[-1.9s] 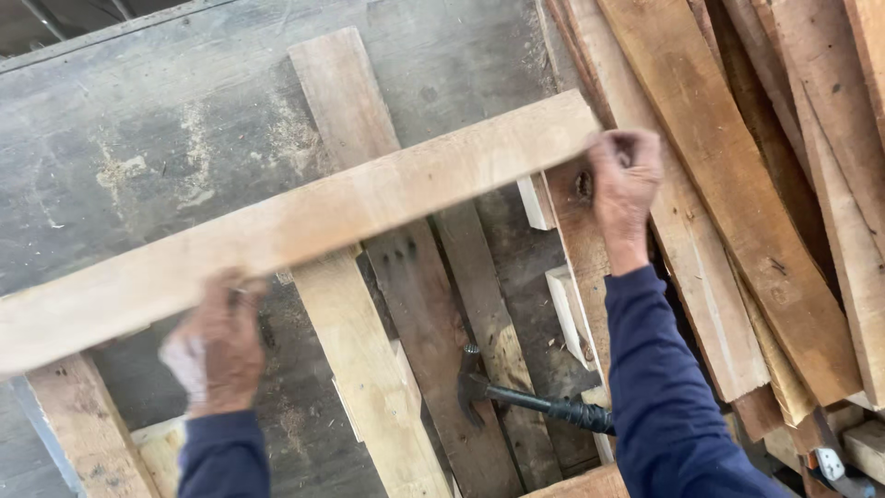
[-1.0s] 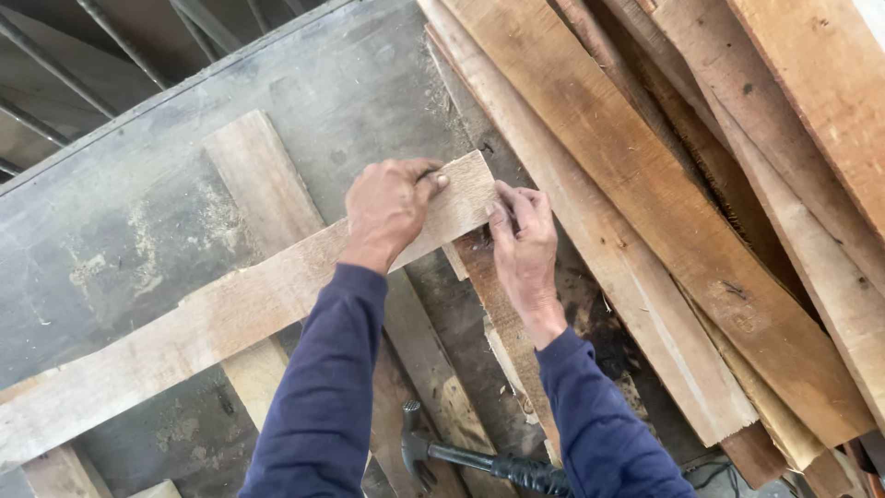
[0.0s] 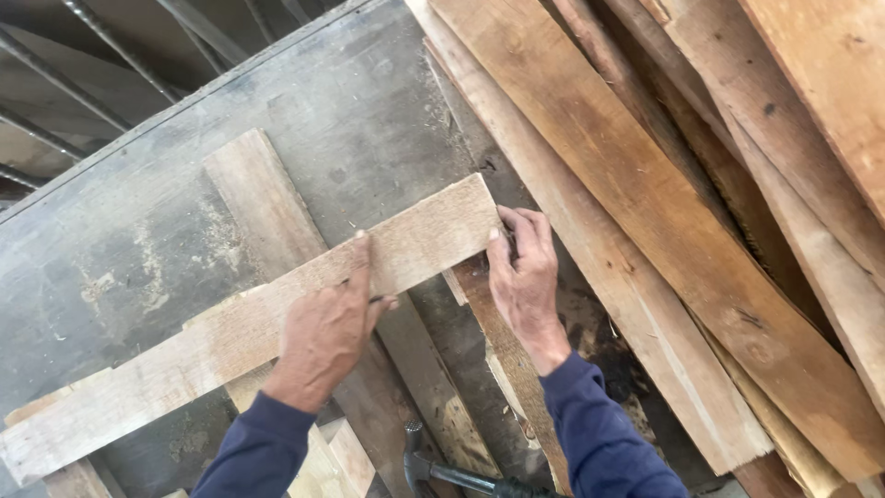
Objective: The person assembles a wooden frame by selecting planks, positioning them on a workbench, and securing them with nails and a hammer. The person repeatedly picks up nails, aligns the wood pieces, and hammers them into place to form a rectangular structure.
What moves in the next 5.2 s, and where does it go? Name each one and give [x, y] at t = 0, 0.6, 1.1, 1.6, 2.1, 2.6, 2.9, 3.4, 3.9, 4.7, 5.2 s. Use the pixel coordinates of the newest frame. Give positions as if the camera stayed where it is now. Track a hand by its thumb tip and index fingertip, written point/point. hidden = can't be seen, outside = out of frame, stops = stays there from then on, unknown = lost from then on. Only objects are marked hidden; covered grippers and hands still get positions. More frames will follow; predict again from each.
long pale wooden plank: [260, 322] [266, 319] [255, 325] [245, 329] [226, 377] stops
claw hammer with black handle: [467, 480] [467, 480] [467, 480] [467, 480] [467, 480] [467, 480] [467, 480] [467, 480] [487, 477] [607, 319] [565, 283]
bunch of dark nails: [376, 297] [360, 297] [354, 301] [369, 383] outside outside outside outside [446, 450] [408, 242] [415, 230]
single steel nail: hidden hidden hidden hidden hidden outside outside outside [451, 452] [430, 225] [434, 221]
left hand: [397, 306]/[360, 239] [387, 316]/[336, 243] [383, 319]/[331, 245] [350, 349]/[385, 344] [346, 469]/[343, 443] [311, 466]/[321, 471] [350, 470]/[362, 493] [392, 461]/[416, 467] [480, 448]/[481, 426] [438, 225]/[436, 214] [439, 227]/[441, 219]
right hand: [491, 236]/[495, 214] [485, 231]/[489, 209] [482, 237]/[486, 216] [486, 239]/[487, 218] outside outside outside outside outside/[531, 479] [609, 434]/[614, 420] [544, 401]/[550, 383]

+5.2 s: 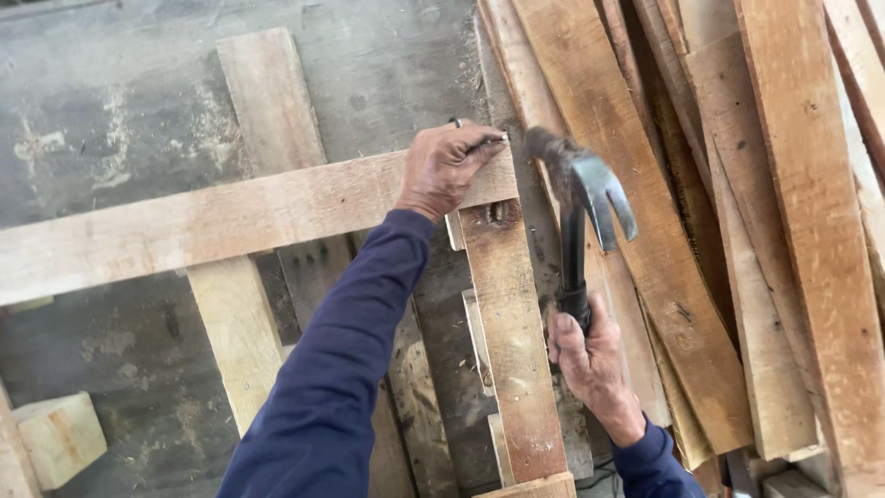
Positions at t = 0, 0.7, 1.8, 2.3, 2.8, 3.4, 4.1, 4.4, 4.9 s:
long pale wooden plank: [207, 224] [207, 224] [207, 224] [207, 224] [207, 224] [153, 264] outside stops
claw hammer with black handle: [573, 242] [564, 235] [620, 231] [600, 233] [588, 200] [361, 284] [10, 317] outside outside
bunch of dark nails: [473, 145] [427, 139] [416, 132] [411, 134] [207, 205] outside outside outside hidden
left hand: [498, 149]/[500, 144] [433, 118]/[439, 126] [415, 103]/[421, 116] [409, 102]/[416, 118] [444, 64]/[450, 74] outside outside outside outside
right hand: [557, 316]/[554, 311] [565, 300]/[569, 303] [623, 292]/[609, 286] [599, 286]/[590, 288] [590, 258]/[585, 272] [382, 338]/[401, 333] [59, 394]/[105, 375] outside/[61, 371] [53, 361]/[109, 358]

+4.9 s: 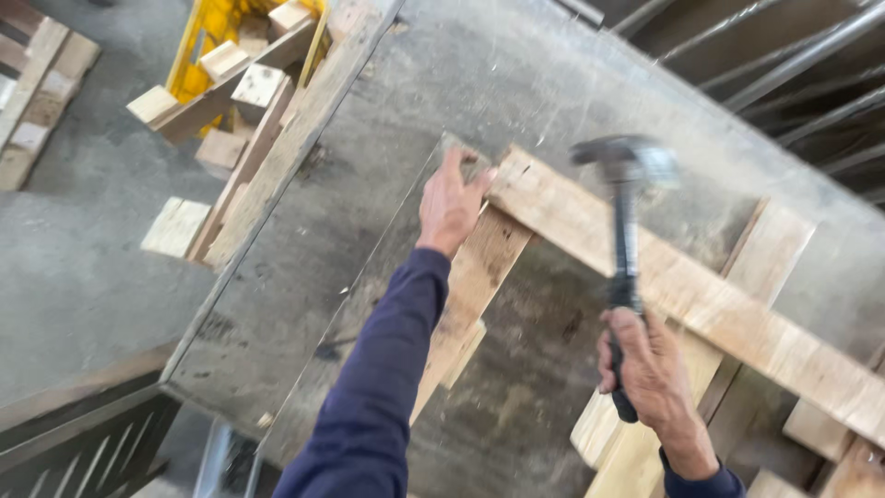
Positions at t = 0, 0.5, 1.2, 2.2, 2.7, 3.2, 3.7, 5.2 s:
long pale wooden plank: [705, 297] [684, 269] [680, 262] [680, 264] [674, 263] [685, 256] [689, 250] [689, 250]
claw hammer with black handle: [625, 249] [574, 324] [523, 287] [525, 283] [523, 288] [529, 286] [585, 343] [576, 58]
left hand: [483, 164]/[460, 145] [505, 125]/[500, 113] [501, 126]/[496, 125] [499, 146]/[491, 141] [493, 152]/[482, 160] [492, 142]/[477, 131] [482, 151]/[461, 144] [500, 154]/[484, 140]
right hand: [612, 304]/[598, 316] [567, 345]/[540, 360] [522, 300]/[496, 321] [524, 292]/[500, 311] [519, 295]/[494, 315] [527, 296]/[503, 315] [561, 396]/[567, 422] [626, 112]/[650, 138]

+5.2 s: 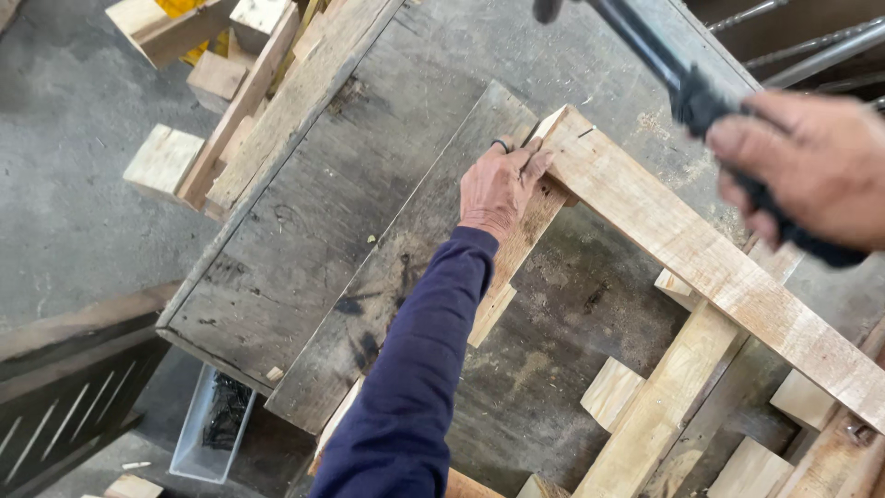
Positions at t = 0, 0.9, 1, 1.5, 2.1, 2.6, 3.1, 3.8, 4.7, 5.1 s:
long pale wooden plank: [726, 284] [729, 285] [723, 276] [708, 272] [705, 280] [708, 270] [698, 293] stops
claw hammer with black handle: [671, 76] [566, 296] [546, 312] [546, 281] [532, 317] [576, 267] [602, 253] [586, 260] [589, 232] [680, 286]
left hand: [553, 158]/[533, 140] [525, 164]/[550, 136] [524, 159]/[547, 133] [521, 155]/[545, 128] [515, 157]/[542, 129] [521, 147]/[544, 121] [541, 146]/[528, 124] [490, 104]/[480, 119] [476, 107]/[466, 119] [486, 113]/[472, 124]
right hand: [718, 142]/[726, 169] [575, 350]/[580, 329] [579, 360]/[581, 329] [603, 321]/[601, 291] [590, 342]/[590, 312] [587, 327]/[579, 311] [590, 296]/[579, 307] [584, 302]/[567, 312] [604, 276]/[584, 287] [686, 318]/[655, 290]

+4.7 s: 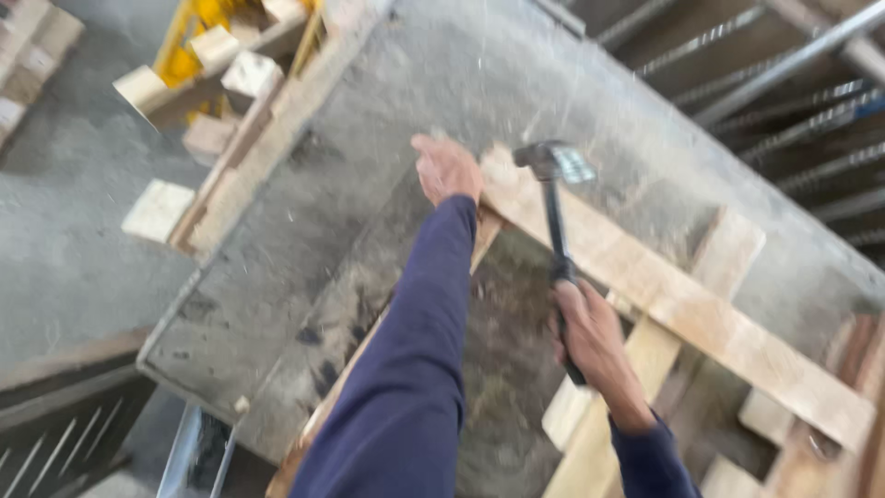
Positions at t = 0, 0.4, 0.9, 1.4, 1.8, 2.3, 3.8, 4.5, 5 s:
claw hammer with black handle: [559, 242] [637, 282] [600, 298] [725, 376] [603, 351] [645, 377] [778, 361] [725, 452] [797, 443]
bunch of dark nails: hidden hidden hidden [592, 284] [571, 406] [621, 438] [702, 265] [691, 255] [690, 242]
single steel nail: hidden hidden hidden [600, 249] [571, 345] hidden [720, 269] [692, 285] [692, 285]
left hand: [448, 138]/[441, 150] [457, 142]/[446, 153] [412, 133]/[419, 141] [595, 245]/[613, 235] [565, 352]/[578, 351] [625, 396]/[625, 392] [723, 280]/[722, 272] [701, 273]/[698, 261] [702, 260]/[692, 247]
right hand: [576, 283]/[562, 296] [644, 313]/[615, 289] [605, 347]/[592, 359] [702, 406]/[682, 412] [629, 404]/[635, 394] [670, 417]/[662, 426] [769, 414]/[734, 407] [735, 490]/[713, 488] [817, 482]/outside

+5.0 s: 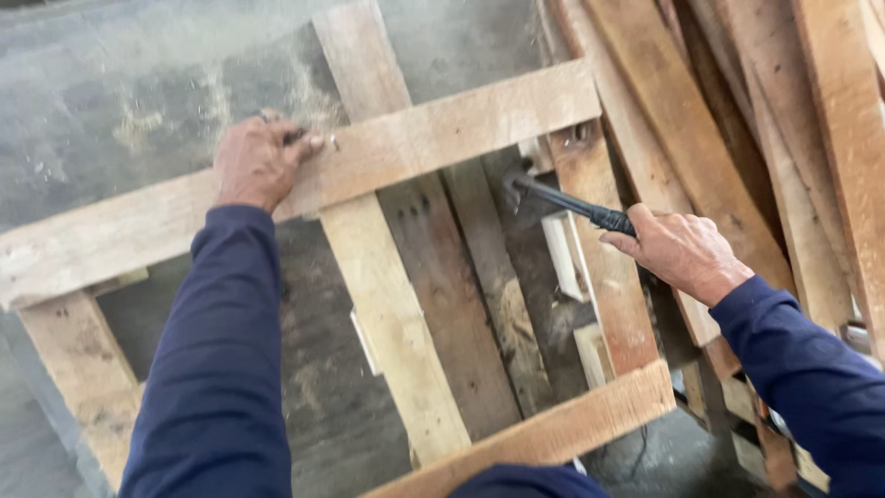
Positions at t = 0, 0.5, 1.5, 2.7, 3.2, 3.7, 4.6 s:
claw hammer with black handle: [578, 208] [600, 120] [555, 169] [416, 334] [420, 256] [552, 299] [483, 254]
bunch of dark nails: [290, 136] [287, 132] [306, 168] [309, 161] [220, 199] [214, 195] [200, 177]
left hand: [320, 140]/[308, 131] [329, 149]/[313, 139] [332, 174]/[319, 172] [322, 170]/[319, 165] [220, 187]/[237, 191] [214, 187]/[229, 189] [186, 166]/[204, 164]
right hand: [608, 236]/[643, 235] [609, 161]/[610, 187] [567, 218]/[575, 230] [454, 375]/[466, 361] [439, 303]/[444, 310] [516, 310]/[494, 305] [440, 273]/[444, 282]

